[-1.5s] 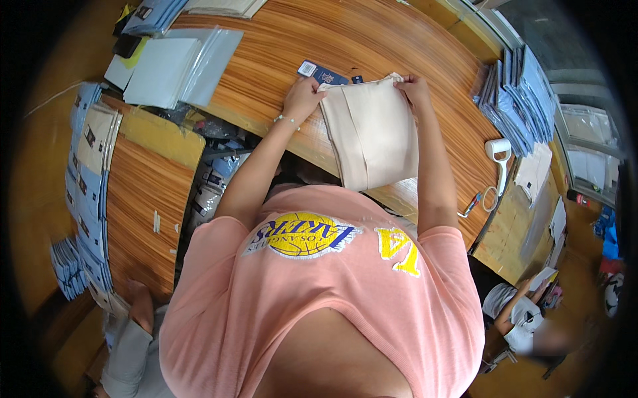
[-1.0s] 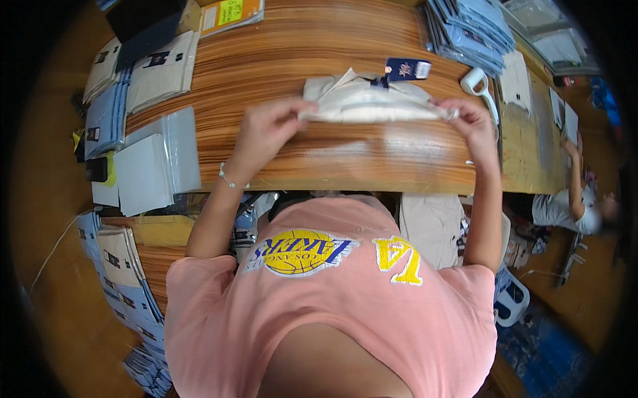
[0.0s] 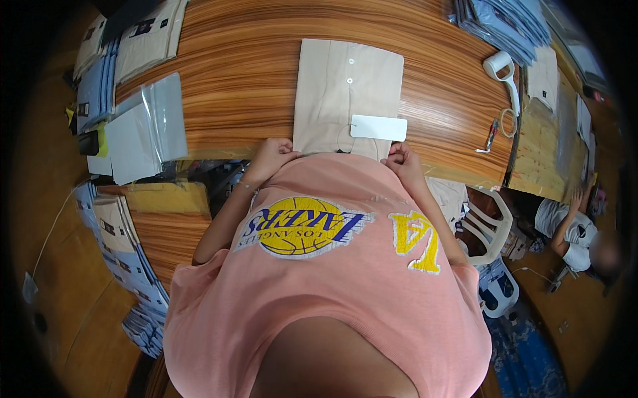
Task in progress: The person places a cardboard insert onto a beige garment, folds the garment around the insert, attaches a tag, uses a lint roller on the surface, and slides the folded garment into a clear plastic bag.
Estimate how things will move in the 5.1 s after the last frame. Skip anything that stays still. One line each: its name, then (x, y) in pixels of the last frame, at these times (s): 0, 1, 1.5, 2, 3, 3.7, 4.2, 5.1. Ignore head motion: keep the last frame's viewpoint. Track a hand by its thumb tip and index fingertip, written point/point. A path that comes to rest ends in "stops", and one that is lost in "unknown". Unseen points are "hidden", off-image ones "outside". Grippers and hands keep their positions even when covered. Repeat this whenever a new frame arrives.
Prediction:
navy and white hang tags: (379, 127) (379, 127) (379, 127) (379, 127) (358, 94) (355, 84) (358, 82) (357, 90)
small metal thread snips: (492, 132) (392, 97) (361, 87) (440, 106) (448, 105) stops
white lint roller: (505, 77) (505, 77) (505, 77) (505, 77) (505, 77) (490, 72) (391, 181) (483, 161)
left hand: (299, 156)/(291, 155) (336, 98)/(333, 97) (343, 102)/(338, 102) (280, 159)/(277, 155) (347, 141)/(359, 119) (350, 111)/(365, 95) (359, 115)/(374, 102) (360, 115)/(379, 103)
right hand: (383, 158)/(387, 155) (389, 102)/(398, 92) (358, 92)/(368, 87) (434, 99)/(442, 99) (435, 115)/(439, 107) (491, 95)/(495, 85) (395, 210)/(401, 191) (477, 185)/(486, 172)

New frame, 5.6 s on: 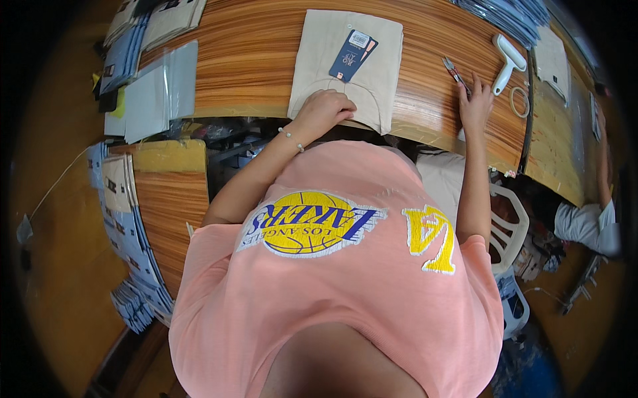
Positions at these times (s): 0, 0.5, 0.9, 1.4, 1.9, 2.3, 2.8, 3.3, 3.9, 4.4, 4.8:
small metal thread snips: (455, 74) (453, 72) (402, 109) (362, 112) (358, 114) (384, 108) (357, 117) stops
left hand: (350, 115)/(351, 110) (350, 116)/(347, 115) (347, 109)/(344, 109) (346, 105)/(342, 108) (346, 104)/(342, 109) (327, 139)/(325, 135) (338, 118)/(337, 114) (334, 115)/(332, 113) (331, 116)/(327, 116) (339, 119)/(337, 115) (334, 121)/(335, 115)
right hand: (459, 81)/(473, 72) (448, 73)/(456, 72) (394, 107)/(397, 95) (358, 114)/(368, 102) (358, 113)/(365, 100) (376, 111)/(381, 97) (354, 124)/(356, 115) (350, 121)/(351, 112) (350, 124)/(351, 113) (354, 125)/(356, 116) (354, 124)/(356, 116)

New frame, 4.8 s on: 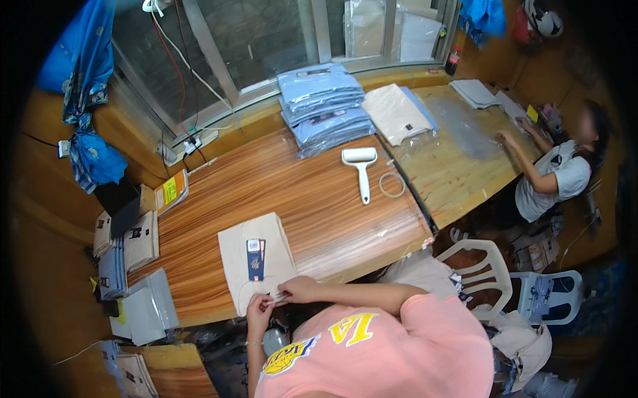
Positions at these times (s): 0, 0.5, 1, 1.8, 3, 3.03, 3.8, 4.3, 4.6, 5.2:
small metal thread snips: (281, 297) (283, 293) (283, 272) (267, 298) (265, 292) (265, 293) (263, 291) (265, 290) (326, 227) (336, 214)
left hand: (274, 304)/(272, 300) (267, 299)/(267, 300) (244, 301)/(243, 297) (266, 303)/(265, 303) (260, 293)/(261, 295) (260, 293)/(261, 295) (260, 293)/(260, 294) (256, 293)/(257, 296) (255, 333)/(252, 332) (246, 303)/(243, 300)
right hand: (289, 299)/(288, 293) (286, 299)/(285, 292) (286, 280)/(285, 270) (271, 301)/(272, 293) (268, 296)/(269, 284) (267, 296)/(269, 284) (266, 295)/(266, 284) (268, 293)/(268, 281) (322, 230)/(325, 219) (311, 279)/(312, 273)

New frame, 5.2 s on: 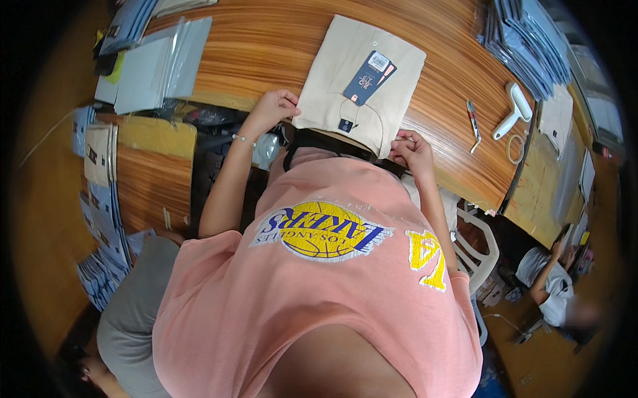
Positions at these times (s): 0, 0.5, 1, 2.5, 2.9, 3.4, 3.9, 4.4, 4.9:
clear plastic bag: hidden hidden hidden (386, 13) (384, 24) (397, 16) (390, 14) (385, 15) (368, 55)
left hand: (299, 110)/(296, 104) (345, 94)/(349, 82) (332, 69)/(332, 51) outside/(361, 5) (337, 18)/(347, 20) (342, 2)/(344, 3) (350, 19)/(349, 16) (339, 38)/(342, 30) (308, 93)/(315, 86)
right hand: (394, 141)/(398, 136) (399, 115)/(402, 107) (385, 109)/(396, 93) (432, 25)/(427, 27) (421, 41)/(416, 40) (437, 44)/(430, 42) (419, 50)/(419, 52) (416, 66)/(414, 63) (392, 127)/(389, 119)

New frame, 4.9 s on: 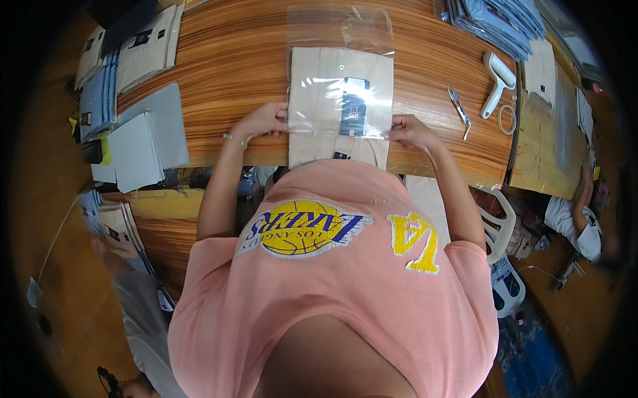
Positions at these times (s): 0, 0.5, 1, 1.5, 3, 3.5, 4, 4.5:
folded beige shirt: (341, 107) (341, 107) (341, 107) (332, 60) (340, 44) (335, 42) (335, 42) (340, 49)
navy and white hang tags: (354, 106) (354, 106) (354, 106) (344, 52) hidden hidden hidden hidden
clear plastic bag: (340, 73) (338, 102) (336, 109) (331, 68) (342, 63) (337, 61) (337, 58) (337, 68)
left hand: (295, 130)/(299, 119) (294, 157)/(290, 158) (294, 164)/(293, 164) (341, 132)/(342, 81) (328, 119)/(336, 109) (335, 119)/(339, 106) (336, 110)/(340, 90) (296, 135)/(296, 125)
right hand: (383, 138)/(378, 129) (377, 165)/(378, 169) (377, 170)/(381, 175) (370, 109)/(373, 106) (348, 102)/(341, 92) (348, 85)/(330, 68) (345, 83)/(332, 64) (320, 124)/(313, 113)

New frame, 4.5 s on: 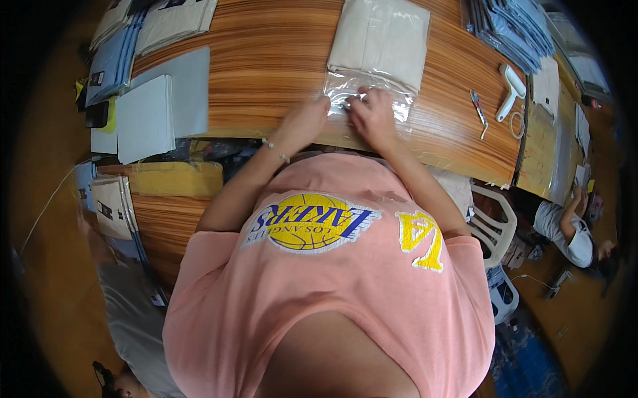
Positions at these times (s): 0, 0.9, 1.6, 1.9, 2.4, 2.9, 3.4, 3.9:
clear plastic bag: (377, 56) (375, 57) (375, 57) (372, 57) (378, 42) stops
left hand: (327, 115)/(328, 107) (318, 91)/(320, 89) (317, 80)/(323, 74) (317, 85)/(323, 74) (326, 69)/(323, 70) (330, 36)/(326, 42) (335, 39)/(331, 36) (331, 43)/(332, 27)
right hand: (354, 106)/(351, 94) (417, 226)/(419, 223) (416, 107)/(413, 100) (413, 109)/(410, 101) (415, 88)/(413, 88) (420, 62)/(413, 64) (417, 64)/(419, 65) (414, 68)/(421, 57)

